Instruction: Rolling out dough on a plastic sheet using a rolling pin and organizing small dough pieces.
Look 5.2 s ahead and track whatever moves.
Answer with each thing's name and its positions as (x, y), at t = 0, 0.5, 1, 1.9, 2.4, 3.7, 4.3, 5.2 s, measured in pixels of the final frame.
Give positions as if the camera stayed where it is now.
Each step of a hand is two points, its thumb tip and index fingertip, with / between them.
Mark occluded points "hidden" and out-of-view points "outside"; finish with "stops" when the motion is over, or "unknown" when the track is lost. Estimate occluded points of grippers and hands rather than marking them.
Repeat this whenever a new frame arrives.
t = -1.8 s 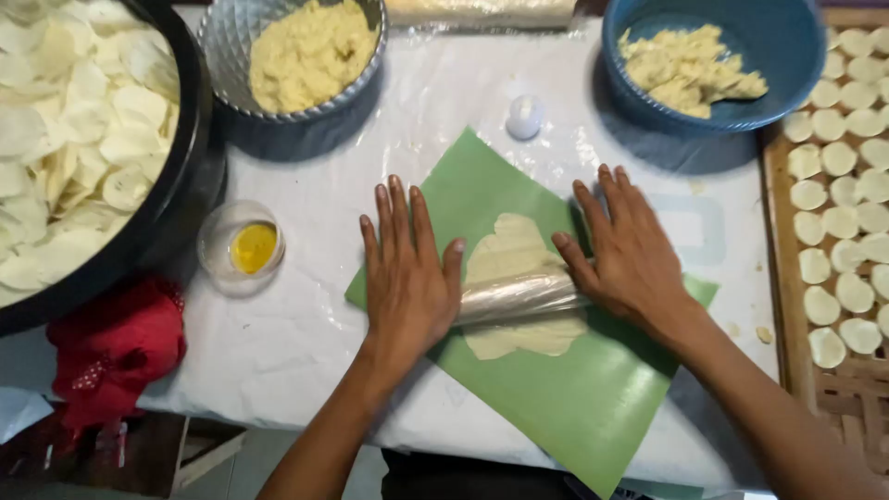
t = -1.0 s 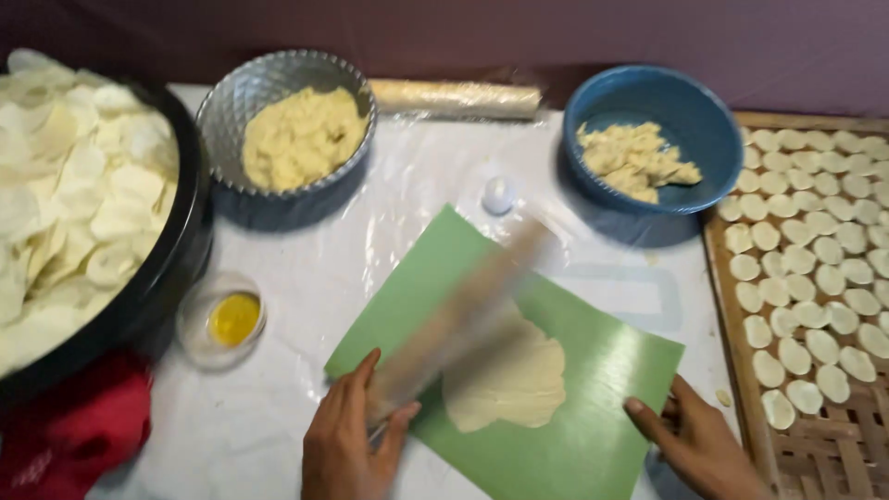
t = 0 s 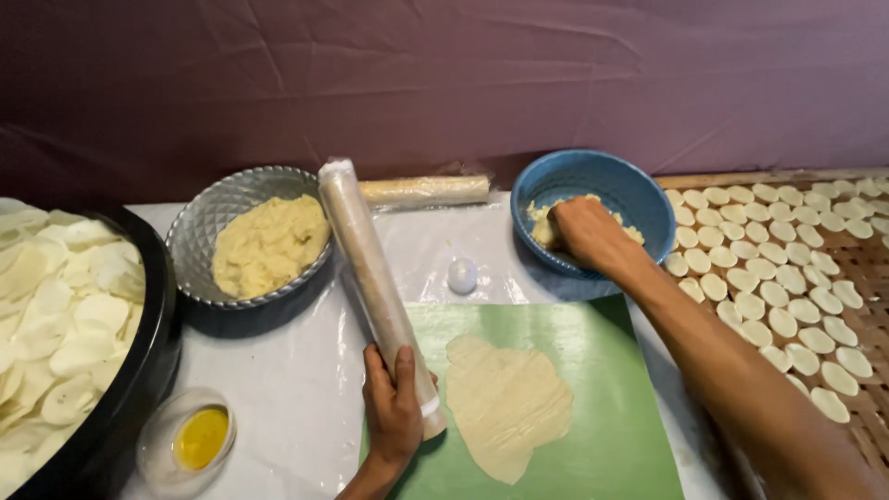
plastic-wrapped wooden rolling pin: (382, 299) (391, 298) (392, 293) (390, 295) (391, 294) (356, 278) (359, 283) (363, 258)
left hand: (405, 353)/(406, 352) (410, 348)/(412, 355) (411, 345)/(413, 351) (410, 344)/(412, 352) (412, 344)/(413, 347) (396, 335)/(387, 331) (396, 339)/(390, 338) (427, 358)/(395, 323)
right hand: (558, 242)/(563, 230) (575, 226)/(554, 214) (578, 245)/(552, 216) (551, 228)/(563, 227) (571, 243)/(570, 243) (535, 466)/(531, 421) (583, 459)/(537, 426) (571, 449)/(544, 414)

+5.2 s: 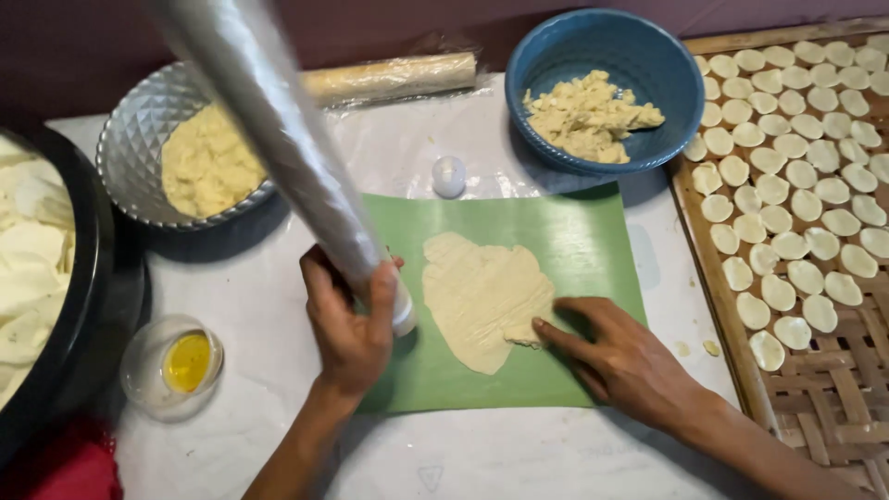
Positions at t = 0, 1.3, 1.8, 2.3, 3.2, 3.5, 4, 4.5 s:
plastic-wrapped wooden rolling pin: (292, 153) (471, 361) (466, 335) (477, 342) (484, 345) (461, 380) (493, 342) (485, 349)
small dough piece: (524, 336) hidden (523, 362) hidden hidden hidden hidden hidden
left hand: (389, 274)/(348, 234) (452, 393)/(447, 340) (451, 336)/(427, 277) (419, 350)/(443, 305) (456, 314)/(448, 299) (439, 390)/(422, 333) (489, 249)/(468, 262) (467, 296)/(452, 299)
right hand: (561, 355)/(533, 321) (556, 342)/(549, 285) (545, 301)/(551, 243) (579, 329)/(572, 295) (555, 353)/(580, 293) (519, 435)/(538, 360) (553, 376)/(582, 306) (524, 400)/(555, 323)

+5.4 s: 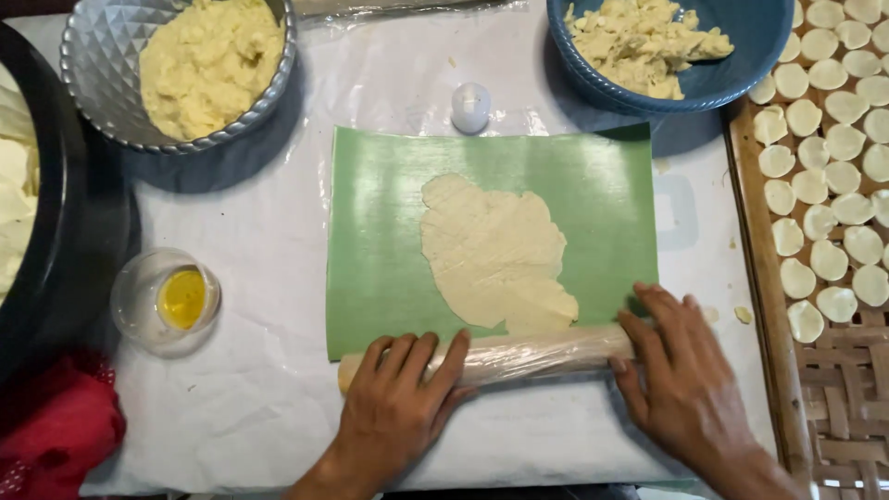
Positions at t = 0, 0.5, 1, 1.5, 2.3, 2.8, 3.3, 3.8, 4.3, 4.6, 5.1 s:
plastic-wrapped wooden rolling pin: (511, 358) (514, 294) (516, 301) (520, 241) (506, 349) (503, 308) (516, 283) (524, 246) (516, 299) (522, 247) (533, 255)
green plastic sheet: (492, 242) (492, 242) (492, 242) (492, 242) (507, 279) (508, 298) stops
flattened dough sheet: (496, 254) (496, 254) (496, 254) (496, 254) (509, 289) (524, 317) stops
left hand: (471, 383)/(463, 332) (476, 273)/(443, 211) (481, 296)/(459, 227) (494, 193)/(455, 123) (433, 360)/(462, 317) (492, 320)/(456, 255) (498, 263)/(467, 185) (517, 176)/(470, 101) (459, 339)/(457, 281) (489, 255)/(452, 186) (491, 275)/(464, 205)
right hand: (616, 357)/(627, 314) (612, 260)/(635, 197) (605, 298)/(639, 232) (620, 196)/(660, 142) (667, 302)/(666, 269) (578, 326)/(603, 257) (593, 264)/(631, 193) (604, 194)/(634, 157) (597, 328)/(628, 259) (568, 278)/(596, 205) (579, 296)/(600, 223)

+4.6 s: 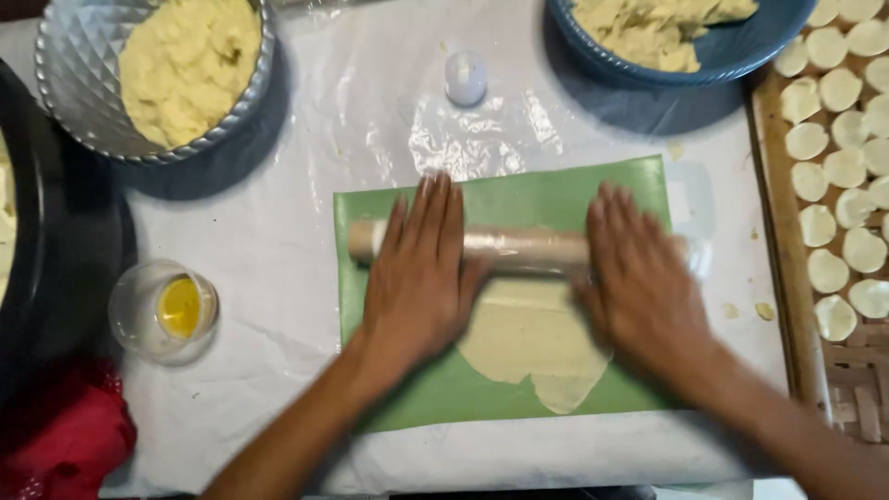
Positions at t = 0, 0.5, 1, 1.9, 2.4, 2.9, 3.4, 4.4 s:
plastic-wrapped wooden rolling pin: (525, 249) (535, 257) (533, 217) (522, 256) (530, 283) (532, 264) (526, 176) (438, 172)
green plastic sheet: (508, 294) (508, 294) (508, 294) (508, 294) (508, 294) (508, 294) (508, 294) (485, 277)
flattened dough sheet: (528, 319) (528, 319) (528, 319) (528, 319) (528, 319) (528, 319) (528, 319) (482, 283)
small white plastic cup: (465, 78) (465, 78) (465, 78) (465, 78) (465, 78) (465, 78) (465, 78) (509, 53)
left hand: (491, 258)/(451, 188) (492, 278)/(464, 208) (452, 154)/(405, 93) (442, 161)/(388, 120) (450, 269)/(416, 205) (455, 226)/(405, 163) (461, 116)/(445, 120) (366, 242)/(333, 192)
right hand: (574, 279)/(602, 204) (585, 298)/(606, 222) (604, 177)/(621, 129) (601, 208)/(606, 175) (602, 270)/(620, 201) (613, 233)/(633, 163) (597, 169)/(613, 130) (614, 391)/(609, 349)

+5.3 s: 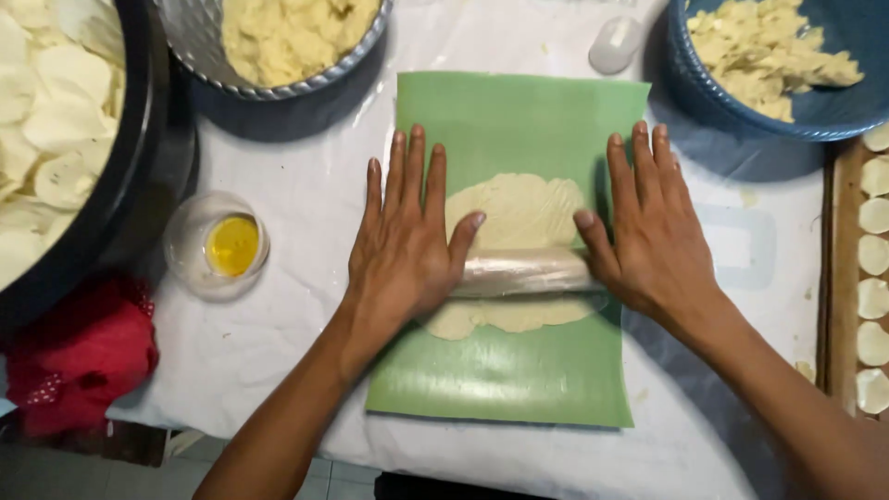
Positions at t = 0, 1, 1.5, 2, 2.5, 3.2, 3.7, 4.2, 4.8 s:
plastic-wrapped wooden rolling pin: (520, 272) (541, 370) (500, 214) (495, 87) (479, 60) (477, 52) (476, 55) (572, 131) (552, 319)
green plastic sheet: (508, 247) (513, 256) (519, 288) (542, 270) stops
flattened dough sheet: (511, 250) (511, 250) (516, 313) (555, 291) stops
small dough piece: hidden hidden hidden hidden hidden (850, 70) (591, 304) (605, 303) (605, 303)
left hand: (478, 214)/(437, 152) (481, 407)/(464, 358) (398, 314)/(358, 259) (507, 211)/(480, 188) (513, 167)/(485, 156) (511, 168)/(490, 155) (510, 170)/(489, 157) (461, 280)/(460, 218) (512, 341)/(492, 273)
right hand: (579, 215)/(615, 140) (616, 454)/(605, 413) (645, 457)/(621, 412) (812, 93)/(819, 51) (717, 61)/(724, 69) (777, 58)/(831, 32) (609, 346)/(594, 302) (711, 361)/(718, 337) (645, 356)/(681, 285)

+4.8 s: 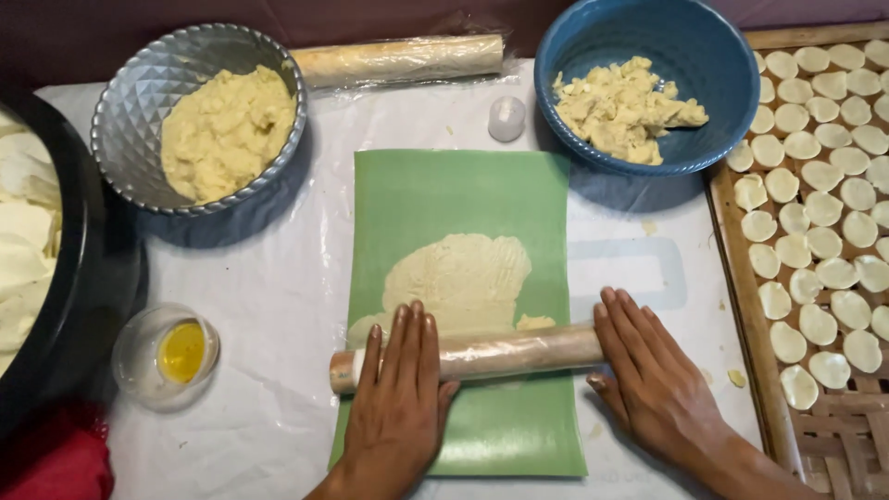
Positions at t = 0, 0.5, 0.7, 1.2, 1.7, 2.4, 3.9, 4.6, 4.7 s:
plastic-wrapped wooden rolling pin: (493, 354) (492, 290) (494, 323) (500, 317) (498, 312) (502, 278) (397, 229) (378, 206) (380, 207)
left hand: (459, 381)/(428, 319) (463, 251)/(421, 193) (466, 329)/(441, 264) (469, 305)/(435, 244) (458, 296)/(446, 241) (466, 235)/(433, 177) (381, 262)/(406, 277) (366, 236)/(397, 253) (375, 242)/(403, 244)
right hand: (587, 376)/(602, 304) (577, 245)/(586, 200) (588, 322)/(594, 261) (585, 305)/(599, 246) (589, 317)/(593, 258) (586, 239)/(599, 197) (618, 121)/(613, 89) (593, 88)/(607, 79) (618, 76)/(605, 63)

